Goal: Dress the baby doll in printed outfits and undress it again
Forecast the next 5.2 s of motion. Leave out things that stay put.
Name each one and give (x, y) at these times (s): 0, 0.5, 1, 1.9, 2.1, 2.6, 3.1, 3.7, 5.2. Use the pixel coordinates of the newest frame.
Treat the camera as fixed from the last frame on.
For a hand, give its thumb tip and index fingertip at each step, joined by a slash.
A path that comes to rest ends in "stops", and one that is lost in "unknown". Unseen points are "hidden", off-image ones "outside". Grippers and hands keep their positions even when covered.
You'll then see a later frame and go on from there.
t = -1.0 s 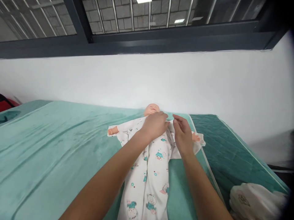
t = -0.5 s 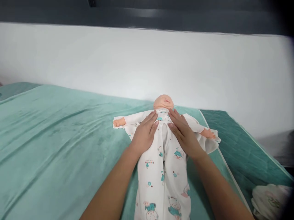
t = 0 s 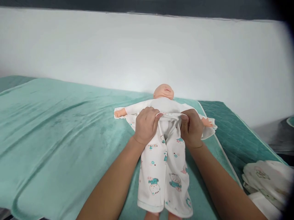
white pants with teal print: (164, 159) (165, 159) (166, 163) (165, 162) (165, 164) (163, 163) (163, 165) (163, 164) (164, 163)
left hand: (161, 115)/(160, 116) (158, 110)/(155, 114) (162, 112)/(156, 121) (152, 120)/(153, 124) (145, 130)/(153, 124) (145, 128)/(148, 125) (145, 131)/(146, 133) (143, 134)/(148, 133) (144, 135)/(149, 132)
right hand: (183, 116)/(178, 117) (174, 115)/(176, 116) (172, 118)/(180, 126) (173, 125)/(184, 129) (175, 137)/(180, 125) (172, 132)/(182, 125) (175, 129)/(185, 132) (192, 122)/(190, 116) (183, 118)/(180, 106)

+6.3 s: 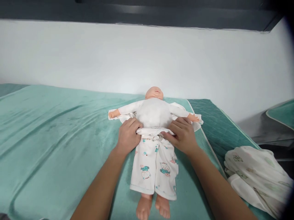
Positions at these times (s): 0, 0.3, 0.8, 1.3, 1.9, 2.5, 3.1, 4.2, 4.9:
white pants with teal print: (155, 161) (155, 161) (158, 158) (155, 148) (157, 155) (155, 152) (155, 147) (156, 159) hidden
left hand: (135, 132)/(140, 132) (134, 134)/(139, 130) (140, 134)/(140, 131) (138, 129)/(140, 126) (138, 138)/(139, 136) (148, 145)/(143, 135) (146, 150)/(145, 148) (157, 198)/(148, 170) unknown
right hand: (161, 132)/(172, 136) (166, 134)/(172, 135) (168, 146)/(172, 135) (172, 133)/(178, 135) (171, 144)/(177, 145) (166, 150)/(173, 148) (167, 140)/(167, 135) (160, 188)/(167, 167) unknown

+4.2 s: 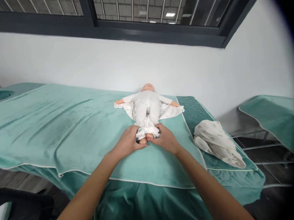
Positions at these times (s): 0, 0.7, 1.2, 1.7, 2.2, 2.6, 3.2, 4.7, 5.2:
baby doll: (147, 103) (147, 103) (147, 103) (147, 103) (147, 103) (147, 103) (147, 103) (91, 96) (86, 95)
white pants with teal print: (147, 130) (155, 164) (157, 134) (159, 148) (156, 130) (179, 131) (129, 144) (123, 137) (123, 137)
left hand: (146, 144)/(141, 132) (135, 173)/(141, 158) (155, 123)/(133, 123) (140, 102)/(122, 105) (157, 82)/(152, 81) (175, 157)/(171, 139) (124, 118)/(122, 119) (83, 98)/(90, 104) (78, 101)/(77, 104)
right hand: (148, 139)/(153, 130) (183, 152)/(194, 158) (199, 122)/(206, 119) (215, 107)/(230, 113) (175, 95)/(182, 97) (195, 78)/(192, 80) (151, 111)/(151, 109) (100, 85)/(105, 86) (119, 89)/(122, 96)

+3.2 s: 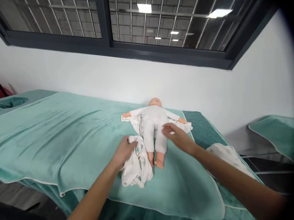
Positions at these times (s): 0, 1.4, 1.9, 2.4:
baby doll: (154, 119) (103, 111) (99, 110) (99, 111)
white pants with teal print: (137, 163) (131, 155) (131, 155) (135, 166)
white shirt with teal print: (137, 124) (137, 124) (137, 124) (156, 127)
left hand: (135, 138)/(132, 137) (95, 112)/(100, 116) (90, 114)/(88, 116) (135, 146)/(134, 146)
right hand: (163, 132)/(163, 129) (111, 98)/(115, 98) (128, 102)/(130, 108) (154, 117)/(153, 118)

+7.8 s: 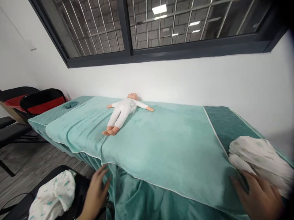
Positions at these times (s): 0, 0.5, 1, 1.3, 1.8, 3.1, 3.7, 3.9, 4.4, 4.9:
cream baby shirt: (241, 164) (241, 164) (241, 164) (241, 164) (250, 164) (172, 142) (171, 151) (171, 154) (169, 149) (169, 145)
cream baby pants: (260, 156) (260, 156) (260, 156) (260, 156) (260, 149) (168, 124) (162, 130) (162, 130) (179, 121) (237, 135)
left hand: (108, 178)/(108, 170) (168, 178)/(168, 176) (171, 184)/(172, 186) (177, 172)/(182, 169) (207, 183)/(209, 168) (162, 128)/(161, 128) (138, 127)/(138, 129) (140, 128)/(140, 130) (138, 130)/(138, 132) (140, 130)/(138, 130)

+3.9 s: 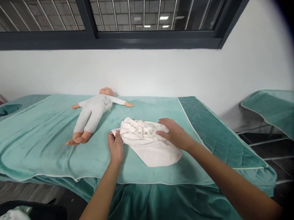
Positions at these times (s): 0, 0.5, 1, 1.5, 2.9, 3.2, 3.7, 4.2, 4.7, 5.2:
cream baby shirt: (154, 151) (152, 146) (151, 143) (151, 143) (153, 146) (161, 128) (164, 127) (159, 138) (152, 136) (152, 127)
cream baby pants: (142, 128) (159, 117) (205, 122) (194, 126) (218, 143) stops
left hand: (118, 131)/(119, 133) (115, 133)/(117, 135) (117, 133)/(116, 133) (119, 132)/(117, 133) (155, 121)/(157, 121) (145, 103)/(151, 98) (129, 113)/(134, 113) (131, 115)/(125, 115) (140, 123)/(142, 121) (144, 115)/(140, 108)
right hand: (158, 131)/(158, 124) (169, 105)/(169, 108) (216, 108)/(215, 106) (189, 134)/(188, 124) (166, 130)/(169, 129) (183, 107)/(184, 105) (208, 112)/(198, 107) (183, 113)/(181, 114) (159, 123)/(162, 120) (157, 115)/(163, 108)

